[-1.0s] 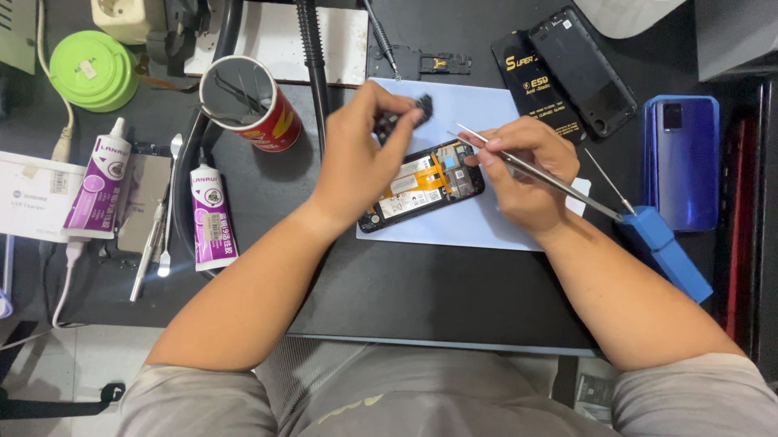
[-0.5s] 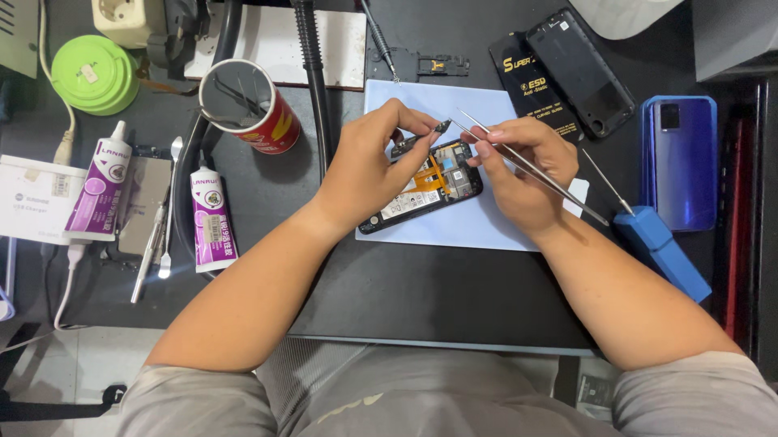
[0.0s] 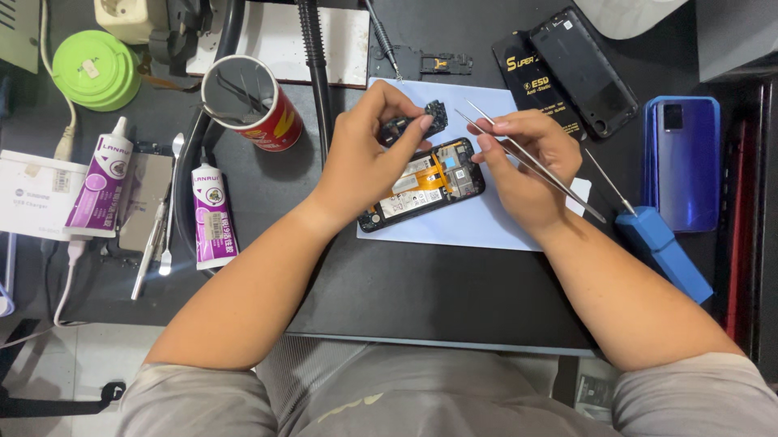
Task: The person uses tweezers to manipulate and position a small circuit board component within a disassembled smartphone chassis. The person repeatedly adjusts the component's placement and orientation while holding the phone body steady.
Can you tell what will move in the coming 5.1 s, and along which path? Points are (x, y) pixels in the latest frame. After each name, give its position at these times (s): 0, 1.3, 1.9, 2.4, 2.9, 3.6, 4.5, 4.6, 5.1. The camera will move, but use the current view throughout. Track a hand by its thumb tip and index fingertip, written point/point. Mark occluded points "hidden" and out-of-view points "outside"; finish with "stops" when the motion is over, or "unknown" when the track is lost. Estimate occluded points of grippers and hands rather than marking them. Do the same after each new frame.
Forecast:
small blue circuit board: (415, 124) (423, 136) (420, 138) (422, 136) (422, 136) (420, 139) (422, 145) (420, 145) (417, 125)
long metal tweezers: (530, 163) (518, 194) (512, 193) (509, 192) (511, 191) (508, 194) (514, 194) (512, 195) (513, 185)
left hand: (428, 122)/(414, 116) (439, 138)/(437, 131) (439, 140)/(437, 131) (439, 139)/(439, 132) (439, 140)/(441, 132) (436, 141)/(438, 134) (428, 151)/(432, 147) (427, 149)/(431, 145) (434, 146)/(433, 103)
right hand: (483, 140)/(495, 128) (466, 164)/(481, 157) (465, 164)/(482, 157) (463, 165)/(481, 158) (464, 165)/(484, 157) (460, 166)/(479, 161) (468, 163)/(488, 160) (466, 166)/(486, 161) (475, 154)/(481, 136)

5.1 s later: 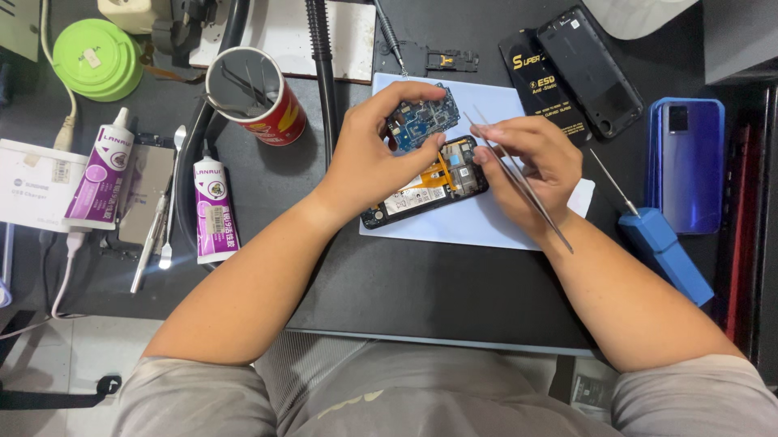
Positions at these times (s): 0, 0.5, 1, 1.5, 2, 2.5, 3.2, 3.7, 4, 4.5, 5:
small blue circuit board: (422, 119) (418, 126) (419, 130) (418, 136) (417, 140) (419, 147) (420, 148) (419, 149) (419, 149) (421, 146) (420, 136)
long metal tweezers: (518, 181) (512, 178) (519, 181) (520, 186) (524, 188) (529, 185) (534, 181) (532, 180) (532, 180) (533, 177) (531, 169)
left hand: (439, 141)/(439, 97) (431, 149)/(430, 107) (434, 156)/(434, 115) (429, 159)/(433, 121) (424, 164)/(429, 125) (426, 173)/(434, 132) (431, 180)/(436, 134) (434, 182)/(436, 137) (432, 180)/(437, 135) (434, 176)/(437, 130) (430, 164)/(433, 114)
right hand: (479, 150)/(487, 132) (472, 160)/(479, 147) (472, 164)/(476, 150) (468, 168)/(475, 158) (468, 170)/(474, 160) (468, 175)/(475, 165) (472, 173)/(478, 167) (471, 175)/(476, 167) (471, 172)/(476, 167) (472, 170)/(476, 164) (476, 161)/(482, 150)

